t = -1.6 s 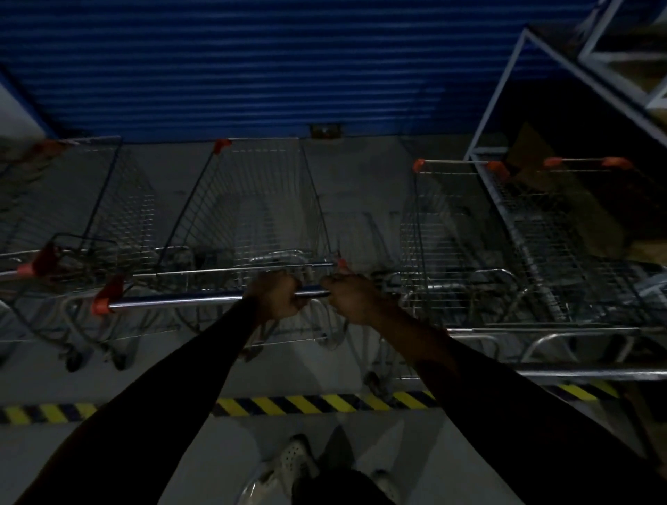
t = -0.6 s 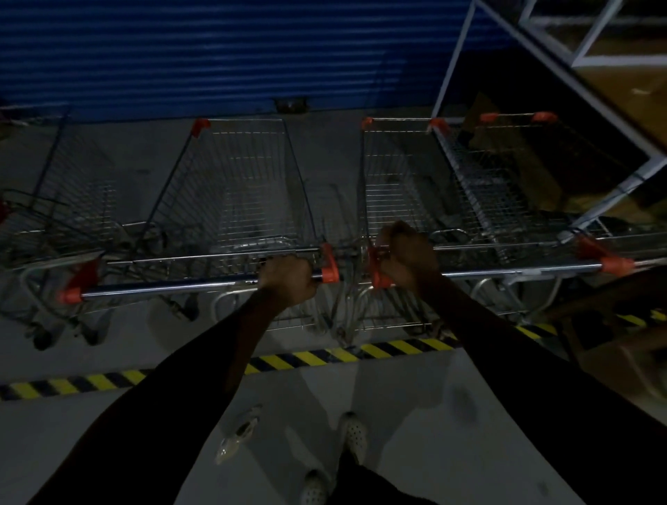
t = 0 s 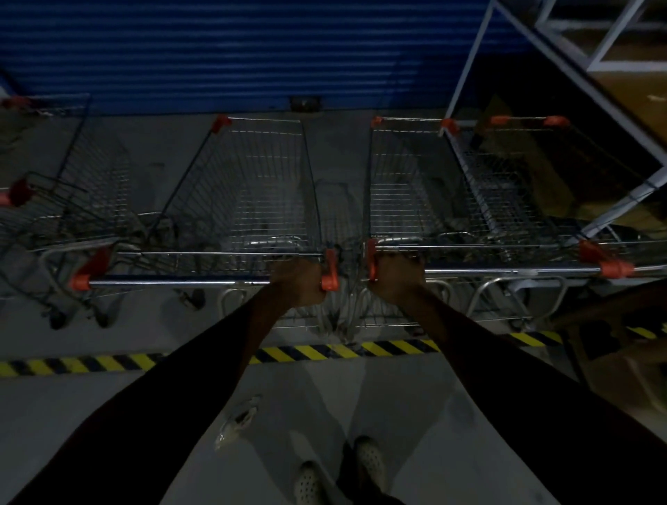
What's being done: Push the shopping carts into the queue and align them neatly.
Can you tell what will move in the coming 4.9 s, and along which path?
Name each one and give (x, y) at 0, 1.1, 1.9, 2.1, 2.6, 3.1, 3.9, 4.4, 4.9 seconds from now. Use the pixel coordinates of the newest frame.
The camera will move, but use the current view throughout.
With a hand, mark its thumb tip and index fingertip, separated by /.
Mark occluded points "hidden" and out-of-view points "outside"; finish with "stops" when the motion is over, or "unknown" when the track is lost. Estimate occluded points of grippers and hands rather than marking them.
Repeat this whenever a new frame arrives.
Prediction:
wire shopping cart with orange corners: (245, 211) (252, 213) (265, 208) (262, 209) (264, 209) (261, 213) (253, 210) (264, 210) (265, 209)
left hand: (321, 294)/(315, 286) (342, 293)/(336, 285) (354, 290)/(346, 281) (350, 292)/(342, 283) (357, 289)/(352, 281) (354, 293)/(351, 287) (348, 287)/(344, 280) (353, 291)/(348, 284) (356, 290)/(350, 281)
right hand: (366, 280)/(378, 272) (370, 278)/(381, 279) (376, 282)/(384, 281) (376, 285)/(384, 282) (379, 285)/(384, 277) (378, 287)/(384, 260) (376, 288)/(381, 263) (375, 288)/(383, 270) (383, 293)/(384, 265)

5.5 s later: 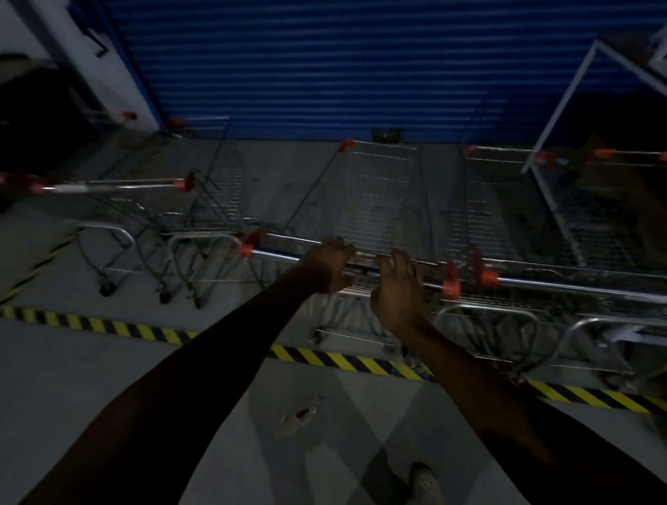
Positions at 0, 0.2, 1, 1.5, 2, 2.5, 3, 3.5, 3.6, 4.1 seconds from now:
wire shopping cart with orange corners: (367, 224) (382, 226) (382, 226) (382, 226) (382, 226) (382, 226) (382, 226) (382, 226) (389, 226) (372, 220)
wire shopping cart with white handle label: (182, 182) (182, 182) (157, 171) (175, 170) (187, 175) (211, 175) (223, 191) (217, 193) (217, 194) (220, 202)
left hand: (350, 283)/(347, 255) (238, 270)/(236, 241) (99, 199)/(94, 174) (127, 193)/(131, 176) (166, 188)/(170, 186) (188, 202)/(188, 200) (197, 228)/(195, 222) (219, 244)/(227, 237) (217, 248)/(223, 242) (233, 256)/(232, 250)
right hand: (380, 299)/(378, 263) (278, 293)/(279, 255) (132, 202)/(131, 175) (152, 201)/(159, 183) (182, 186)/(189, 187) (201, 205)/(205, 199) (214, 234)/(216, 216) (241, 232)/(249, 225) (240, 250)/(258, 239) (241, 256)/(262, 252)

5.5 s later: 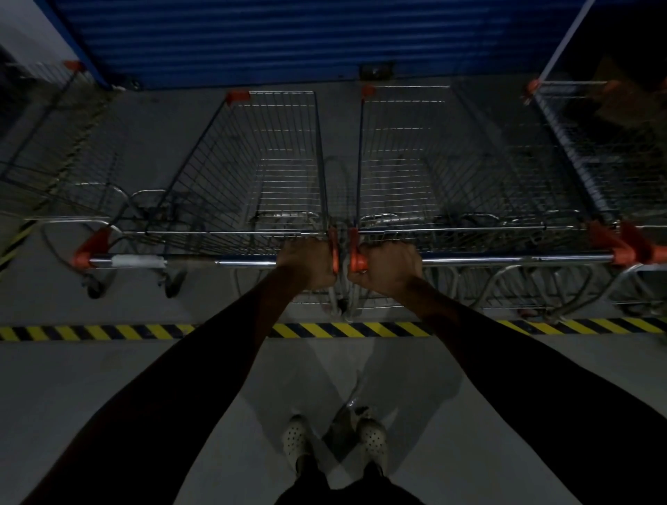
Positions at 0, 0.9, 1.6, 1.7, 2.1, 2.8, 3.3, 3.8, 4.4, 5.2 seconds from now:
wire shopping cart with white handle label: (252, 185) (252, 187) (254, 194) (254, 194) (254, 194) (254, 194) (254, 194) (254, 194) (254, 194) (280, 194)
wire shopping cart with orange corners: (42, 146) (42, 146) (42, 146) (42, 146) (42, 146) (42, 146) (42, 146) (33, 154) (39, 166) (117, 188)
left hand: (333, 276)/(325, 263) (338, 280)/(333, 270) outside outside outside outside outside outside outside (72, 268)/(83, 258)
right hand: (350, 269)/(368, 259) (353, 274)/(365, 251) outside/(4, 110) outside unknown

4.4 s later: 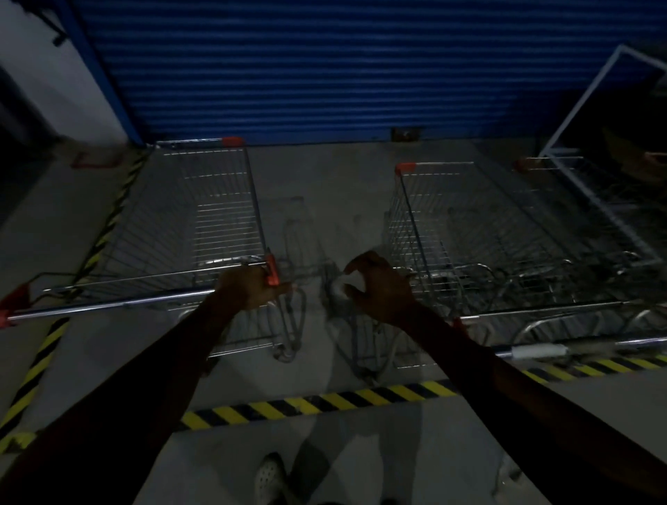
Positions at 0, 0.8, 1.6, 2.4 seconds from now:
wire shopping cart with white handle label: (485, 260) (502, 260) (503, 254) (502, 254)
wire shopping cart with orange corners: (188, 234) (297, 257) stops
left hand: (297, 287)/(283, 281) (461, 360)/(434, 345) (477, 363)/(439, 337) (471, 363)/(433, 351)
right hand: (349, 289)/(353, 278) (467, 348)/(456, 328) (475, 382)/(468, 318) (480, 379)/(471, 318)

